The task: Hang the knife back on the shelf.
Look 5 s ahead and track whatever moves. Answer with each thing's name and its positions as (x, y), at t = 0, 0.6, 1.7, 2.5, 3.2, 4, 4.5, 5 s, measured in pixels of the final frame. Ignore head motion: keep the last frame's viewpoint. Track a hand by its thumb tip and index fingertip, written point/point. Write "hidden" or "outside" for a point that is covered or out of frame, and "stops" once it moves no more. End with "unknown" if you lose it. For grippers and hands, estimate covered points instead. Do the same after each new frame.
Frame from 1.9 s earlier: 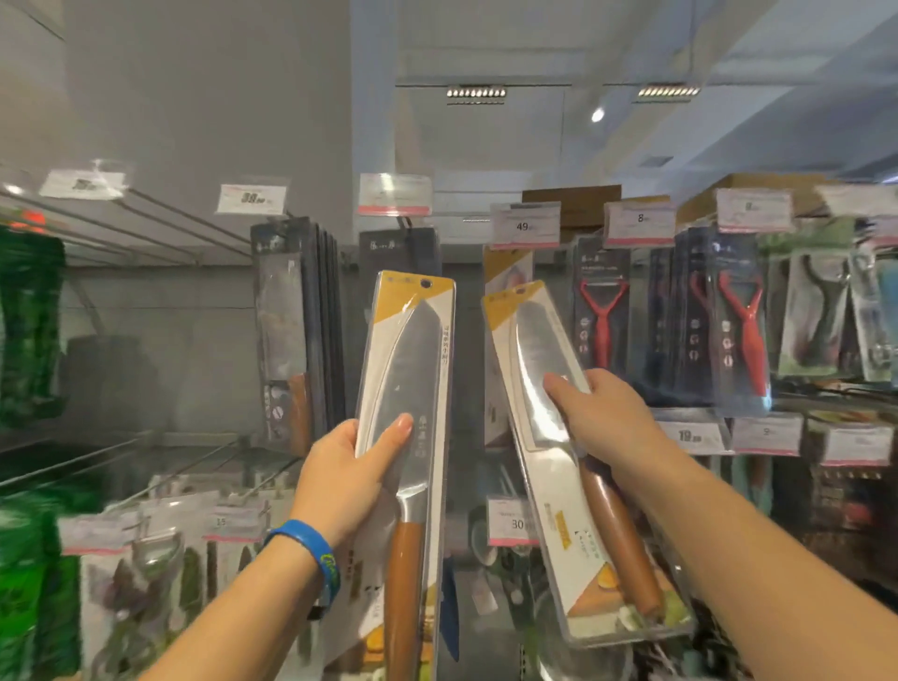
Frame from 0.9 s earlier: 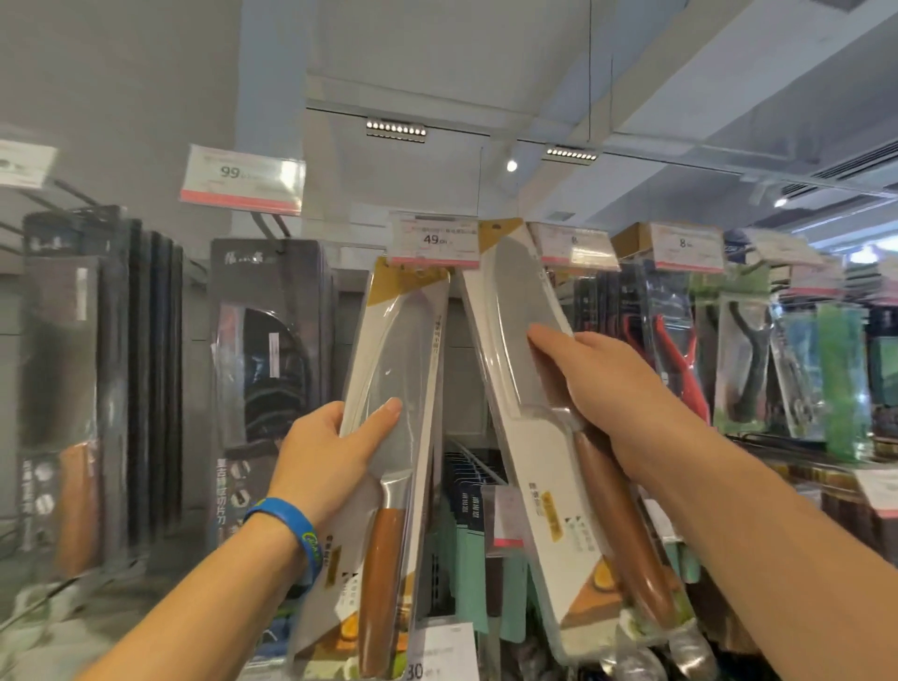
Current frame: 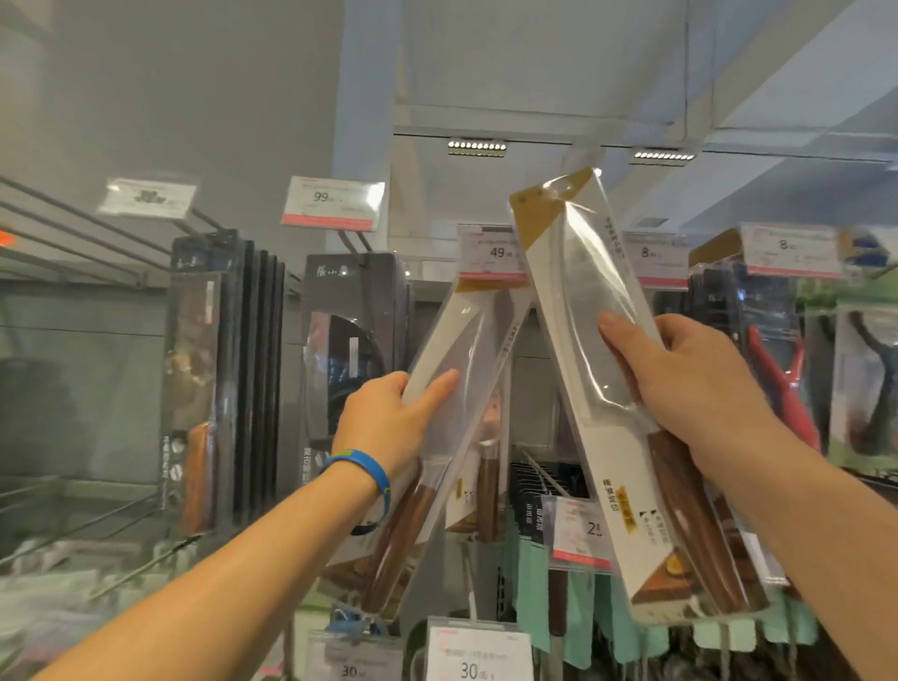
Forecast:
wood-handled knife in white and yellow pack: (438, 438) (417, 436) (427, 448) (452, 430) (464, 430) (479, 460) stops
wood-handled knife in white and yellow pack: (627, 400) (600, 430) (627, 406) (641, 417) (649, 434) (594, 443) (507, 468) (508, 460)
left hand: (452, 368)/(416, 415) (446, 362)/(404, 406) (431, 384)/(399, 424) (451, 368)/(409, 405) (439, 359)/(410, 408) (497, 195)/(465, 162) (493, 208)/(472, 227) (497, 213)/(478, 229)
right hand: (607, 303)/(613, 336) (579, 344)/(585, 377) (619, 315)/(616, 343) (619, 323)/(621, 350) (626, 337)/(627, 362) (586, 360)/(584, 379) (511, 383)/(511, 409) (511, 384)/(510, 419)

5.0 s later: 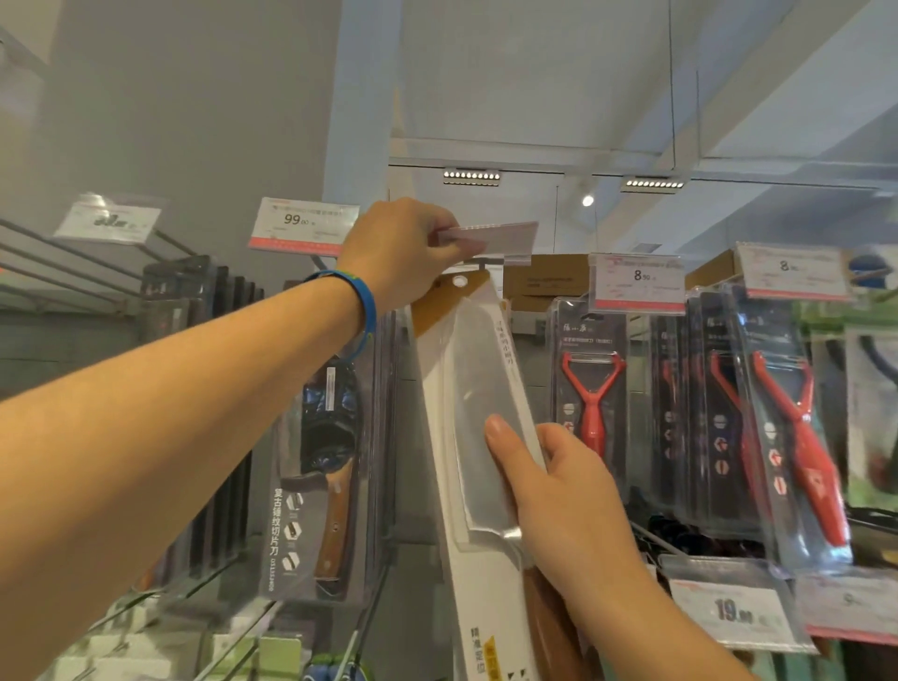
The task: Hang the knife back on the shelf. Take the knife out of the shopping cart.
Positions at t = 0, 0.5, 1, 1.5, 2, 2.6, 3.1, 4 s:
wood-handled knife in white and yellow pack: (494, 506) (501, 519) (496, 498) (513, 498) (520, 485) (466, 463) (454, 449) hidden
left hand: (480, 234)/(461, 251) (476, 238)/(452, 260) (481, 231)/(455, 253) (480, 235)/(457, 257) (487, 232)/(456, 257) (480, 262)/(474, 253) (441, 350)/(456, 327) unknown
right hand: (495, 419)/(497, 457) (506, 419)/(509, 458) (492, 400)/(495, 434) (510, 401)/(505, 446) (506, 386)/(509, 425) (467, 411)/(487, 429) (488, 446)/(492, 456) unknown

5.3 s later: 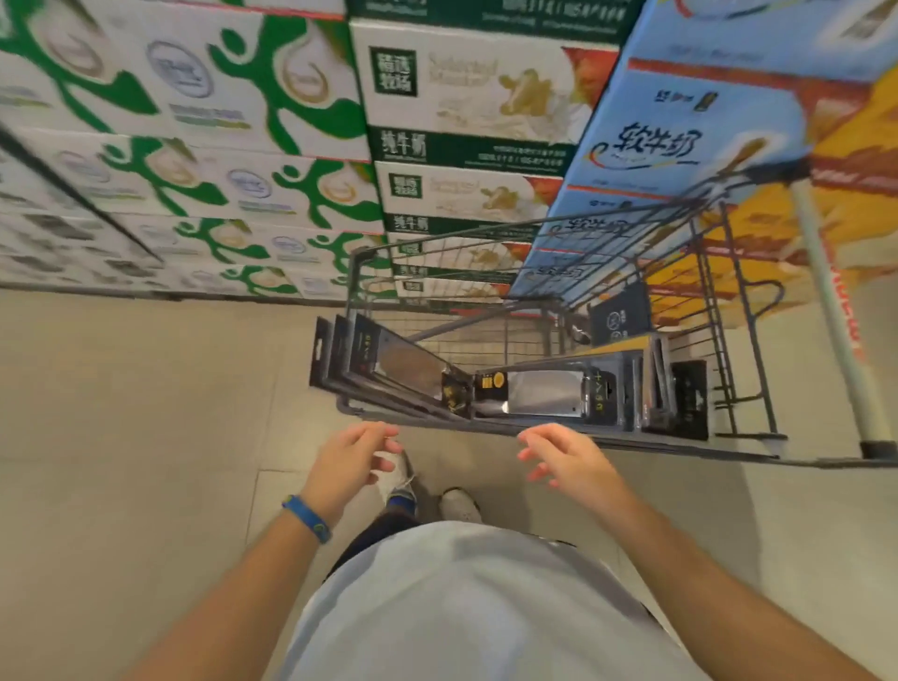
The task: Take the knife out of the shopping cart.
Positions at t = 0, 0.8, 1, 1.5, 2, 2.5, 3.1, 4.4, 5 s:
steel cleaver in black pack: hidden hidden hidden hidden hidden hidden hidden (604, 10) outside
steel cleaver in black pack: (547, 393) (542, 384) (555, 384) (575, 384) (571, 378) (583, 376) (588, 368) (670, 37) outside
cleaver in yellow pack: (610, 348) (578, 343) (586, 342) (606, 338) (618, 340) (626, 324) stops
left hand: (380, 426)/(398, 433) (421, 345)/(433, 356) (453, 351)/(465, 362) (513, 359)/(525, 371) (496, 366)/(509, 376) (493, 374)/(508, 385) (499, 367)/(514, 379) (623, 116)/(625, 79) outside
right hand: (524, 432)/(515, 442) (590, 369)/(599, 353) (605, 363)/(610, 355) (608, 381)/(612, 379) (608, 405)/(600, 394) (631, 373)/(628, 365) (617, 383)/(624, 388) outside (679, 3)/outside

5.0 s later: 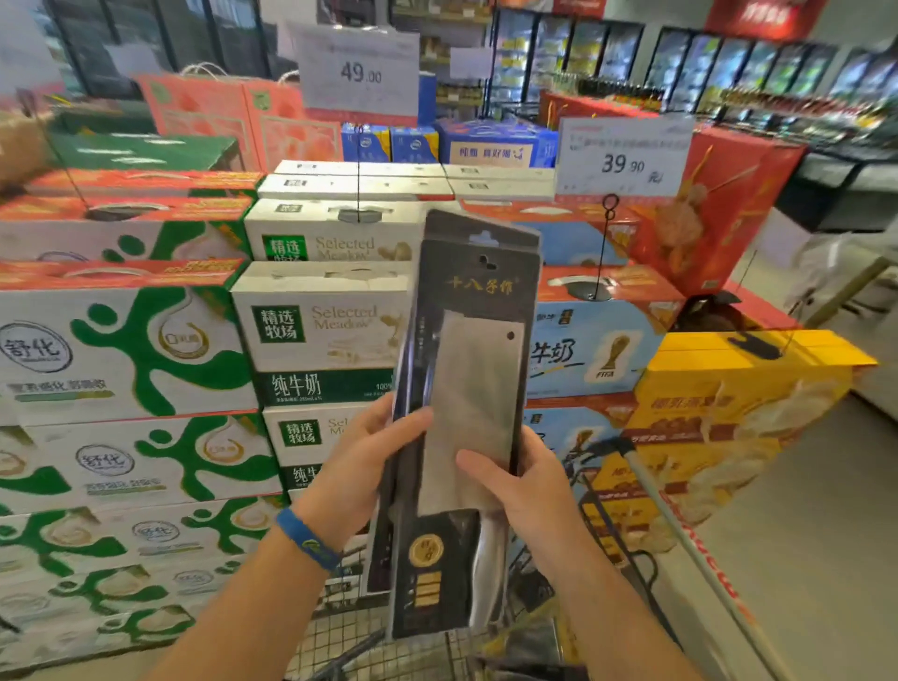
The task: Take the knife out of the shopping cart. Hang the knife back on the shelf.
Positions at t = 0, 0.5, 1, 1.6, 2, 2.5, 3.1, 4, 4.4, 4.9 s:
steel cleaver in black pack: (393, 449) (490, 418) outside hidden hidden hidden hidden hidden hidden hidden
steel cleaver in black pack: (463, 435) (634, 467) outside hidden hidden hidden hidden hidden hidden hidden
left hand: (436, 423)/(441, 403) (484, 393)/(474, 414) outside unknown
right hand: (458, 457)/(477, 424) (650, 447)/(658, 445) outside unknown

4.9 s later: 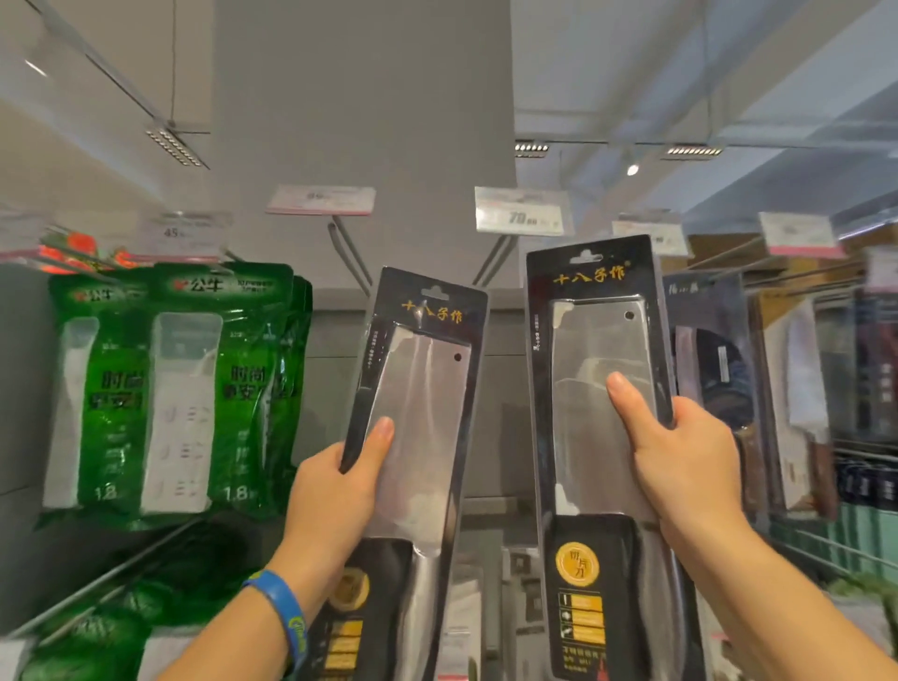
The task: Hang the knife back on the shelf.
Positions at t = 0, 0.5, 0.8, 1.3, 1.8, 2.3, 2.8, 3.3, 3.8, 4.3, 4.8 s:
steel cleaver in black pack: (407, 477) (425, 474) (444, 462) (306, 500) (208, 472) (267, 455) (255, 504) (248, 437) (226, 448) (212, 457) (239, 492)
steel cleaver in black pack: (610, 461) (638, 429) (671, 409) (501, 491) (438, 378) (489, 369) (450, 391) (458, 386) (428, 441) (416, 446) (416, 435)
left hand: (387, 423)/(388, 478) (413, 420)/(399, 481) (434, 404)/(421, 464) (298, 439)/(310, 483) (230, 398)/(226, 465) (285, 375)/(272, 438) (261, 440)/(242, 504) (257, 358)/(254, 420) (233, 369)/(252, 425) (228, 363)/(246, 420) (265, 399)/(238, 462)
right hand: (619, 376)/(650, 443) (641, 324)/(676, 396) (658, 298)/(697, 359) (490, 409)/(534, 461) (432, 271)/(487, 337) (481, 258)/(534, 327) (433, 288)/(488, 353) (456, 295)/(508, 359) (423, 371)/(484, 422) (402, 359)/(443, 414) (408, 341)/(438, 395)

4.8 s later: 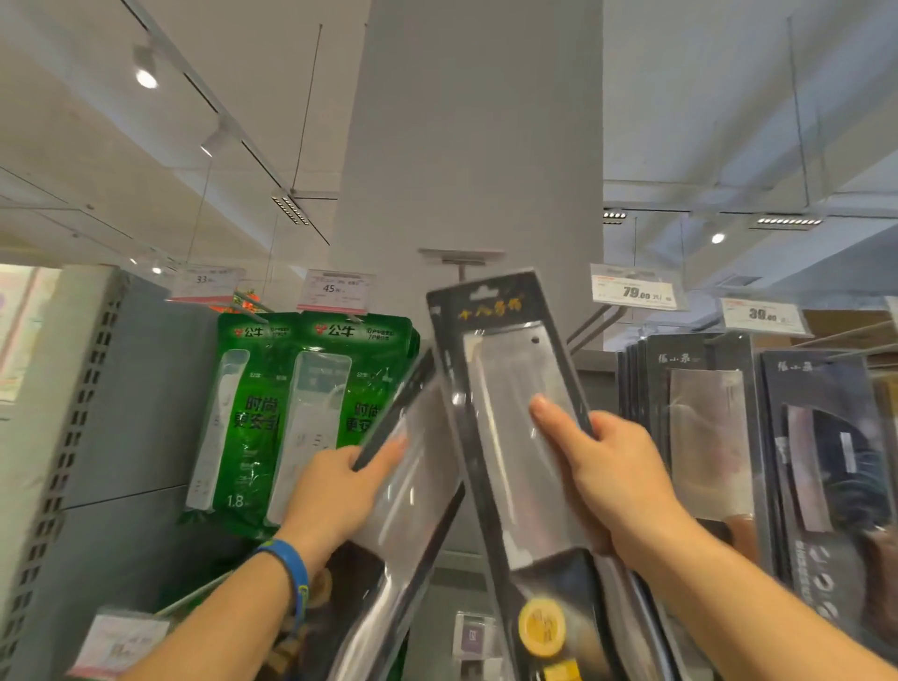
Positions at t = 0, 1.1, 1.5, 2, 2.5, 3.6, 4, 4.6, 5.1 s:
steel cleaver in black pack: (393, 513) (425, 482) (400, 490) stops
steel cleaver in black pack: (536, 484) (564, 482) (547, 498) (492, 478) (472, 484) (481, 475) (487, 476) (468, 487) (484, 477)
left hand: (398, 435)/(364, 489) (424, 416)/(409, 461) (445, 282)/(450, 241) (451, 255)/(435, 264) (450, 257)/(437, 266) (445, 262)/(444, 259) stops
right hand: (535, 397)/(555, 450) (566, 389)/(611, 450) (559, 430)/(610, 483) (494, 400)/(535, 456) (469, 407)/(497, 461) (487, 408)/(495, 456) (495, 405)/(508, 460) (465, 409)/(479, 448) (489, 399)/(498, 451)

